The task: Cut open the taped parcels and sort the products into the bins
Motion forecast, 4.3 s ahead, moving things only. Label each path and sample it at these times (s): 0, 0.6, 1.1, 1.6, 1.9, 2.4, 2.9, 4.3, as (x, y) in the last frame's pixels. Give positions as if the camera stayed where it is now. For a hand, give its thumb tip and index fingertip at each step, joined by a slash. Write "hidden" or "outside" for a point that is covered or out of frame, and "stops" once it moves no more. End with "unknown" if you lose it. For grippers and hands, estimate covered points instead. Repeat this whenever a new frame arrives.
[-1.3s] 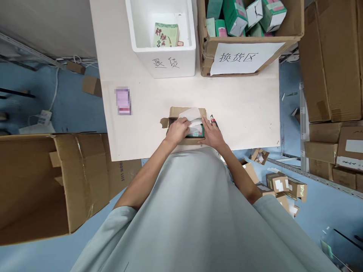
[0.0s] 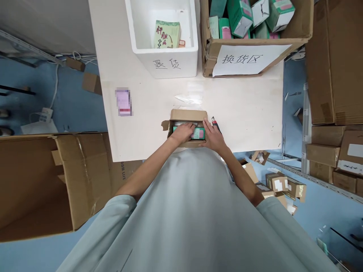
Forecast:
small brown cardboard mailer box: (188, 129) (187, 129) (188, 137) (189, 133) stops
green and pink product box: (189, 132) (189, 130) (190, 117) (165, 118) (159, 125) (147, 123) (121, 108) (146, 133)
left hand: (189, 137)/(194, 129) (187, 135)/(193, 127) (191, 128)/(181, 108) (162, 117)/(135, 104) (125, 113)/(131, 113) (113, 111)/(119, 109) (102, 124)/(116, 122) (136, 147)/(134, 134)
right hand: (196, 144)/(203, 121) (197, 143)/(206, 119) (194, 145)/(212, 118) (173, 143)/(188, 119) (174, 138)/(178, 132) (167, 132)/(161, 138) (112, 95)/(138, 105) unknown

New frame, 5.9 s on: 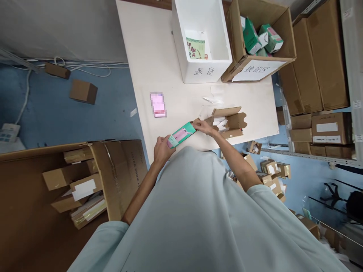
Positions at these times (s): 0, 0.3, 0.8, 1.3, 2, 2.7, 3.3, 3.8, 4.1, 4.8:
green and pink product box: (181, 134) (180, 139) (177, 142) (174, 136) (176, 136) stops
cream white bottle: hidden hidden hidden (193, 121) (209, 109) (221, 100) (234, 99) (236, 100) (228, 103) (220, 105)
left hand: (172, 148)/(171, 136) (169, 151)/(170, 138) (164, 153)/(168, 140) (168, 149)/(164, 138) (195, 117)/(202, 121) (224, 117)/(209, 109) (232, 108)/(227, 111) (240, 114)/(230, 115) (228, 119)/(217, 113) (222, 120)/(213, 110)
right hand: (191, 127)/(192, 128) (190, 136)/(189, 133) (190, 144)/(189, 139) (202, 114)/(202, 108) (225, 93)/(218, 88) (234, 83)/(225, 82) (246, 80)/(228, 82) (248, 80)/(226, 81) (241, 73)/(226, 81) (230, 79)/(220, 84)

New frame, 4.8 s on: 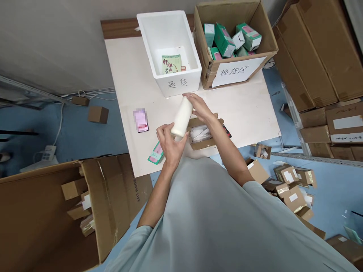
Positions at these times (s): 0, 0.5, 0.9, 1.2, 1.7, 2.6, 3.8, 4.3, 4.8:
green and pink product box: (158, 151) (158, 151) (158, 151) (161, 151) (162, 148) (162, 146) (166, 147) stops
cream white bottle: (182, 117) (188, 122) (183, 124) (179, 125) (184, 119) (166, 121) (164, 137) hidden hidden
left hand: (186, 133)/(173, 124) (179, 130)/(184, 131) (172, 136)/(178, 133) (162, 135)/(167, 133) (169, 143)/(175, 138) (166, 144)/(169, 137) (163, 155)/(159, 138) (163, 156)/(159, 140) (163, 153)/(157, 137)
right hand: (184, 90)/(182, 95) (195, 98)/(187, 100) (191, 98)/(183, 98) (187, 107)/(185, 102) (189, 103)/(189, 98) (164, 108)/(169, 104) (155, 131)/(162, 132) (161, 131)/(166, 132) (158, 132)/(161, 136)

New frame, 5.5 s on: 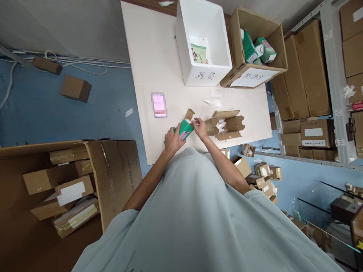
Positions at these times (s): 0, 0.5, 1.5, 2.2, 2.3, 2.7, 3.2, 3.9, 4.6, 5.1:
green and pink product box: (181, 132) (180, 135) (183, 139) (184, 139) (183, 138) (185, 140) (185, 124) (201, 121) (246, 76) (258, 51)
left hand: (184, 140)/(180, 123) (184, 142)/(181, 125) (188, 146)/(184, 127) (193, 143)/(187, 127) (193, 142)/(188, 126) (196, 143)/(184, 122) (196, 120)/(179, 103) (211, 96)/(205, 97) (285, 79)/(273, 63) (254, 90)/(246, 82)
right hand: (191, 120)/(192, 118) (188, 121)/(189, 131) (194, 128)/(194, 128) (196, 124)/(193, 126) (197, 123)/(193, 124) (192, 125)/(187, 121) (193, 139)/(196, 125) (227, 129)/(217, 126) (285, 87)/(273, 83) (261, 88)/(252, 89)

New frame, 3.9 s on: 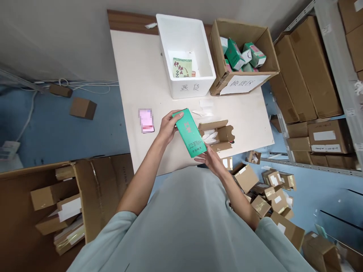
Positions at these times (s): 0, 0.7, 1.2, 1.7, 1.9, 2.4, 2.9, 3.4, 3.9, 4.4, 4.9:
small brown cardboard mailer box: (216, 136) (216, 136) (216, 136) (213, 135) (212, 135) (209, 139) stops
green and pink product box: (189, 133) (236, 83) (247, 56) stops
thin white wrapping sheet: (204, 110) (204, 110) (204, 110) (204, 110) (204, 110) (204, 110) (202, 118) (201, 124) (215, 114) (210, 139) (211, 139)
left hand: (184, 113)/(183, 112) (270, 85)/(256, 69) (238, 99)/(229, 91) (201, 136)/(193, 137) (204, 136)/(196, 135) (189, 129)/(186, 130) (198, 128)/(196, 109) (196, 120)/(200, 120) (208, 116)/(210, 111) (209, 148)/(209, 133) (203, 140)/(194, 132)
right hand: (206, 146)/(198, 142) (272, 94)/(260, 89) (249, 95)/(241, 96) (229, 134)/(223, 134) (225, 134)/(221, 132) (225, 121)/(223, 121) (207, 122)/(203, 104) (208, 123)/(204, 122) (223, 115)/(219, 109) (215, 140)/(211, 142) (226, 133)/(223, 130)

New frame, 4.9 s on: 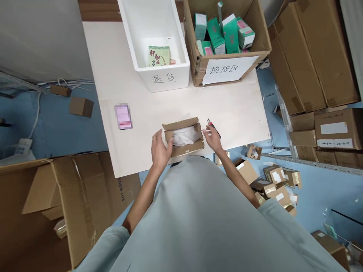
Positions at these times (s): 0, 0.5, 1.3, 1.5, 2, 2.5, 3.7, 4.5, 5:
small brown cardboard mailer box: (183, 137) (186, 140) (249, 162) (265, 154) (265, 154) (265, 154) hidden hidden hidden
thin white wrapping sheet: (184, 137) (186, 139) (245, 159) (266, 155) (266, 155) (266, 155) hidden hidden hidden
left hand: (173, 138)/(164, 129) (173, 145)/(174, 139) (273, 163)/(267, 154) (280, 166)/(275, 159) (265, 157)/(264, 155) (239, 151)/(241, 145) (62, 223)/(59, 211) (29, 247)/(33, 242) (52, 203)/(62, 203)
right hand: (203, 129)/(202, 126) (203, 145)/(203, 138) (283, 185)/(274, 179) (290, 191)/(282, 187) (277, 171)/(269, 168) (271, 155)/(266, 150) (80, 176)/(87, 169) (7, 233)/(20, 224) unknown

